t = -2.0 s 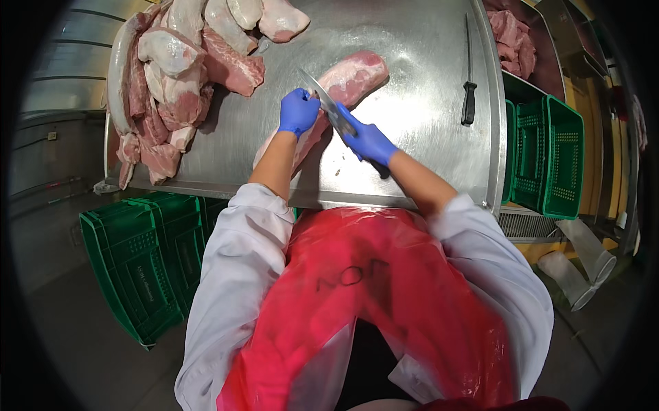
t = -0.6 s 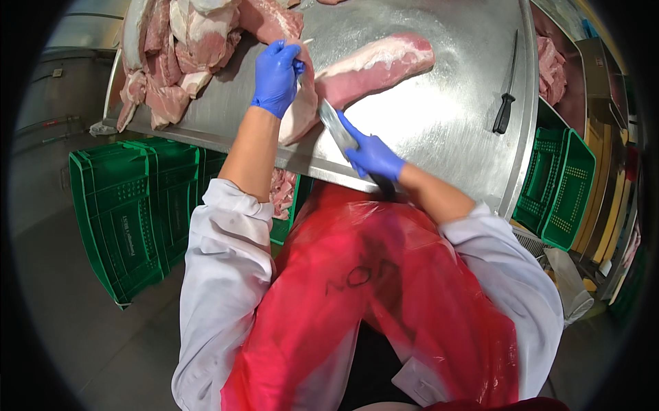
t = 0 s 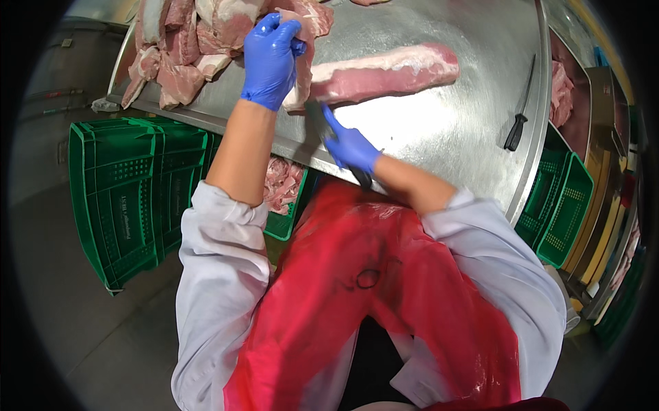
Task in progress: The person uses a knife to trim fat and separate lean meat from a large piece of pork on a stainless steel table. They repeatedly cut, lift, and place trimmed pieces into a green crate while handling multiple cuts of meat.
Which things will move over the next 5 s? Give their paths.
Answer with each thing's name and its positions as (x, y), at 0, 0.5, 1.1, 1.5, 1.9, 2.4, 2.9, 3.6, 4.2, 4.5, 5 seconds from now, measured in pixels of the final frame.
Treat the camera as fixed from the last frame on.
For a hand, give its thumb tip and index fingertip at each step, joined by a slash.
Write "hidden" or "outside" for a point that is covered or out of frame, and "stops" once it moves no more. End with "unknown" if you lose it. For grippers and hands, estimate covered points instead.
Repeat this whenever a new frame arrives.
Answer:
large black-handled knife: (338, 147) (295, 167) (410, 101) (403, 96) (386, 64) (383, 96) (378, 150) (405, 84) (363, 96) (372, 120) (360, 152)
long pork loin: (371, 78) (374, 77) (374, 77) (374, 78) (375, 63) (377, 64) (378, 65) (376, 60) (387, 54) (384, 57) (376, 62)
wide strip of pork fat: (303, 60) (272, 37) (589, 248) hidden hidden hidden hidden hidden hidden hidden hidden
small sliver of pork: hidden hidden hidden hidden hidden hidden hidden hidden (343, 84) (333, 87) (268, 95)
left hand: (293, 26)/(294, 21) outside (561, 277)/(589, 259) (311, 117)/(305, 80) (337, 117)/(316, 85) (330, 100)/(325, 94) (326, 94)/(324, 98) (360, 83)/(352, 84) (344, 83)/(337, 91) (329, 80)/(327, 87) (252, 94)/(253, 95)
right hand: (330, 138)/(327, 101) (304, 173)/(285, 138) (411, 132)/(413, 112) (402, 110)/(413, 80) (382, 76)/(397, 45) (375, 115)/(399, 87) (376, 172)/(393, 139) (402, 103)/(417, 72) (374, 114)/(367, 81) (384, 138)/(372, 104) (375, 158)/(356, 130)

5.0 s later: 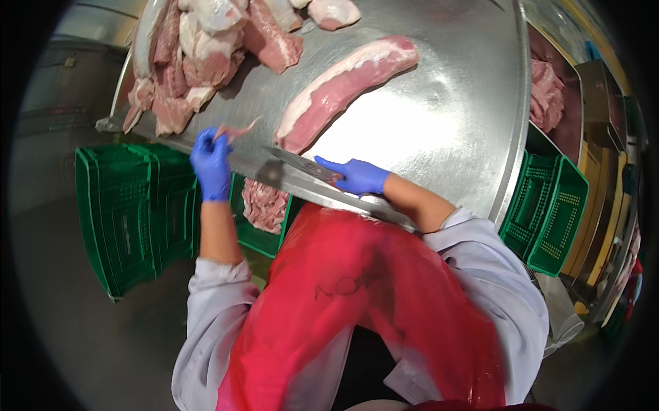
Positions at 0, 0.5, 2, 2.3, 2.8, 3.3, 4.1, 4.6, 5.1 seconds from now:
large black-handled knife: (327, 176) (429, 151) (442, 126) (440, 128) (485, 166) (441, 143) (428, 134) (418, 172) (404, 164)
long pork loin: (338, 88) (347, 81) (384, 125) (385, 125) (387, 123) (394, 133) (393, 129) stops
long strip of pork fat: hidden hidden hidden hidden hidden (412, 100) (414, 95) (408, 94) (406, 87)
left hand: (224, 131)/(224, 131) (333, 97)/(320, 65) (370, 144)/(364, 116) (372, 144)/(365, 116) (437, 124)/(428, 109) (415, 105)/(411, 103) (418, 91)/(414, 91) (415, 76)/(414, 77) (421, 68)/(417, 70)
right hand: (341, 181)/(323, 156) (425, 166)/(441, 136) (441, 143)/(454, 117) (433, 147)/(450, 122) (471, 183)/(497, 163) (444, 156)/(451, 127) (427, 152)/(433, 119) (417, 181)/(425, 150) (401, 171)/(411, 136)

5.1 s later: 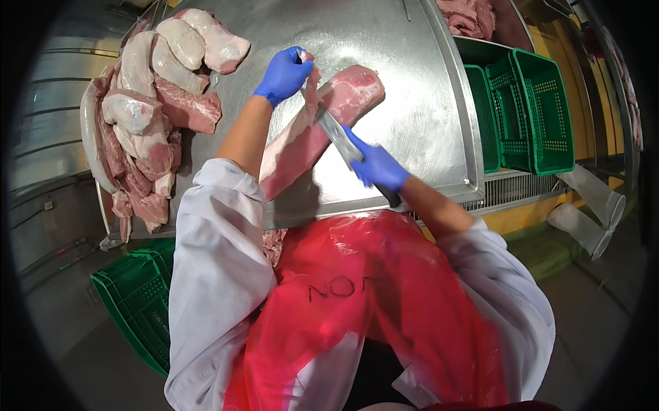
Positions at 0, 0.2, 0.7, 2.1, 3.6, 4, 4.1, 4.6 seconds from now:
large black-handled knife: (350, 152) (340, 148) (345, 194) (313, 183) (263, 196) (254, 199) (276, 176) (363, 98)
long pork loin: (314, 127) (312, 128) (314, 129) (315, 128) (280, 146) (290, 136) (290, 136) (297, 129)
long strip of pork fat: (311, 84) (306, 86) (263, 96) (264, 122) (192, 144) (283, 47) (382, 18) (487, 125)
left hand: (313, 59)/(312, 62) (300, 60)/(300, 60) (232, 81)/(232, 79) (232, 112)/(230, 100) (93, 141)/(90, 133) unknown
right hand: (350, 160)/(343, 123) (343, 157)/(335, 121) (362, 206)/(350, 172) (312, 184)/(300, 153) (265, 203)/(253, 170) (268, 208)/(246, 174) (287, 187)/(272, 150) (363, 111)/(369, 76)

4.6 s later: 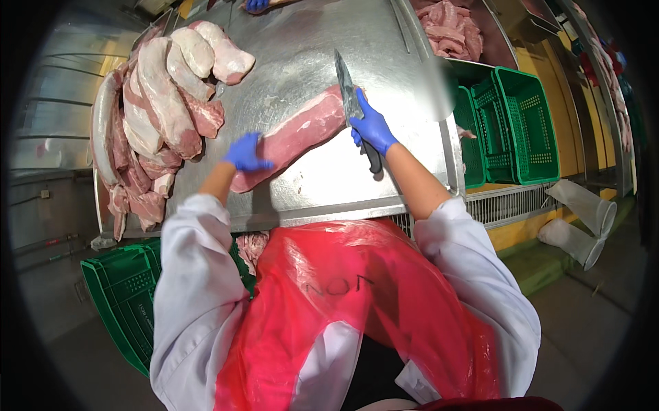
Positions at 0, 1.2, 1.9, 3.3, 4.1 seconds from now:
large black-handled knife: (354, 111) (379, 156) (338, 113) (327, 132) (307, 150)
long pork loin: (293, 136) (315, 160) (325, 150) (312, 155) (299, 152)
ragged strip of pork fat: hidden hidden (334, 115) (323, 127) (299, 116)
left hand: (278, 157)/(266, 125) (322, 141)/(306, 139) (326, 108)/(325, 115) (317, 95)/(317, 99) (277, 95)/(279, 98)
right hand: (354, 122)/(360, 92) (379, 175)/(382, 137) (348, 124)/(343, 99) (332, 145)/(328, 117) (317, 167)/(311, 138)

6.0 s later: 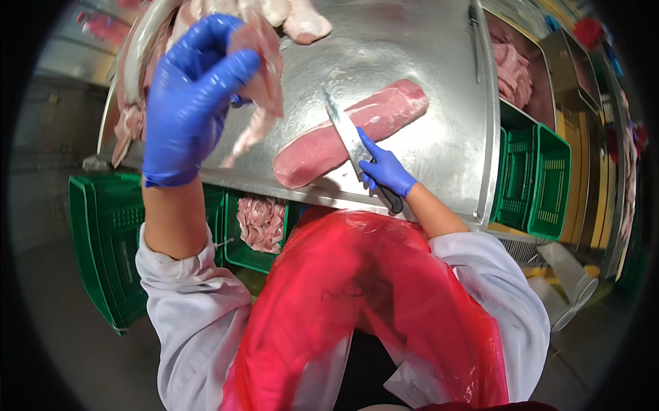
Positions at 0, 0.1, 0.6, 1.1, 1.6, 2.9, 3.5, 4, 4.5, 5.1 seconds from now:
large black-handled knife: (357, 152) (369, 160) (388, 107) (400, 93) (403, 138) (386, 135) (372, 176) (357, 123) (345, 169) (346, 163)
long pork loin: (350, 134) (350, 134) (359, 124) (368, 129) (368, 125) (372, 129) (373, 130) (379, 132) (371, 128) (371, 124)
ragged strip of pork fat: (262, 95) (340, 97) (507, 170) hidden hidden hidden hidden hidden hidden hidden
thin strip of pork trimming: hidden hidden hidden hidden hidden (362, 107) (340, 112) (342, 133) (326, 140) (241, 191)
left hand: (241, 52)/(244, 30) (381, 80)/(378, 64) (327, 166)/(310, 128) (329, 173)/(313, 146) (292, 118)/(286, 107) (366, 90)/(364, 92) (331, 83)/(331, 84) (338, 130)/(337, 127) (326, 120)/(323, 114) (212, 213)/(209, 208)
right hand: (362, 164)/(360, 131) (376, 171)/(374, 138) (389, 120)/(393, 92) (404, 107)/(402, 80) (405, 143)/(406, 117) (387, 142)/(387, 113) (379, 188)/(376, 152) (356, 135)/(366, 109) (349, 176)/(347, 146) (358, 179)/(343, 145)

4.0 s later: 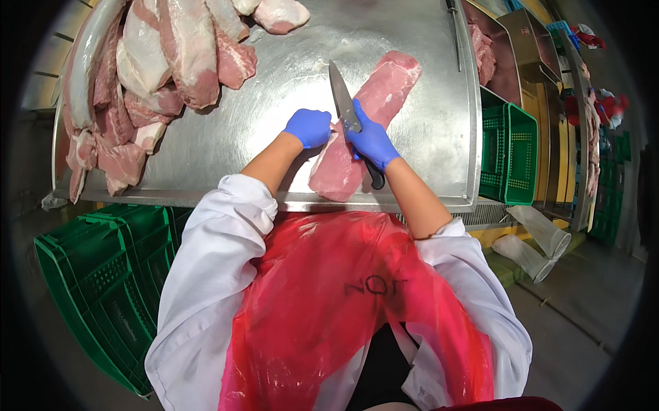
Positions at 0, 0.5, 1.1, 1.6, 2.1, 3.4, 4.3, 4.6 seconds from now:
large black-handled knife: (351, 121) (347, 173) (350, 168) (439, 139) (457, 172) (408, 92) (358, 143) (382, 152)
thin strip of pork trimming: (332, 132) (323, 144) (241, 217) hidden hidden hidden hidden hidden
pink strip of lean pork: hidden hidden hidden hidden hidden (405, 66) (420, 59) (283, 195)
left hand: (327, 129)/(324, 125) (323, 122)/(316, 116) (215, 252)/(209, 245) (318, 94)/(312, 86) (387, 78)/(374, 75) (404, 70)/(392, 66) (420, 69)/(410, 60) (245, 209)/(231, 192)
right hand: (353, 135)/(358, 105) (354, 180)/(345, 148) (366, 183)/(344, 148) (438, 157)/(450, 128) (450, 190)/(467, 167) (409, 104)/(413, 76) (364, 152)/(351, 120) (389, 167)/(378, 133)

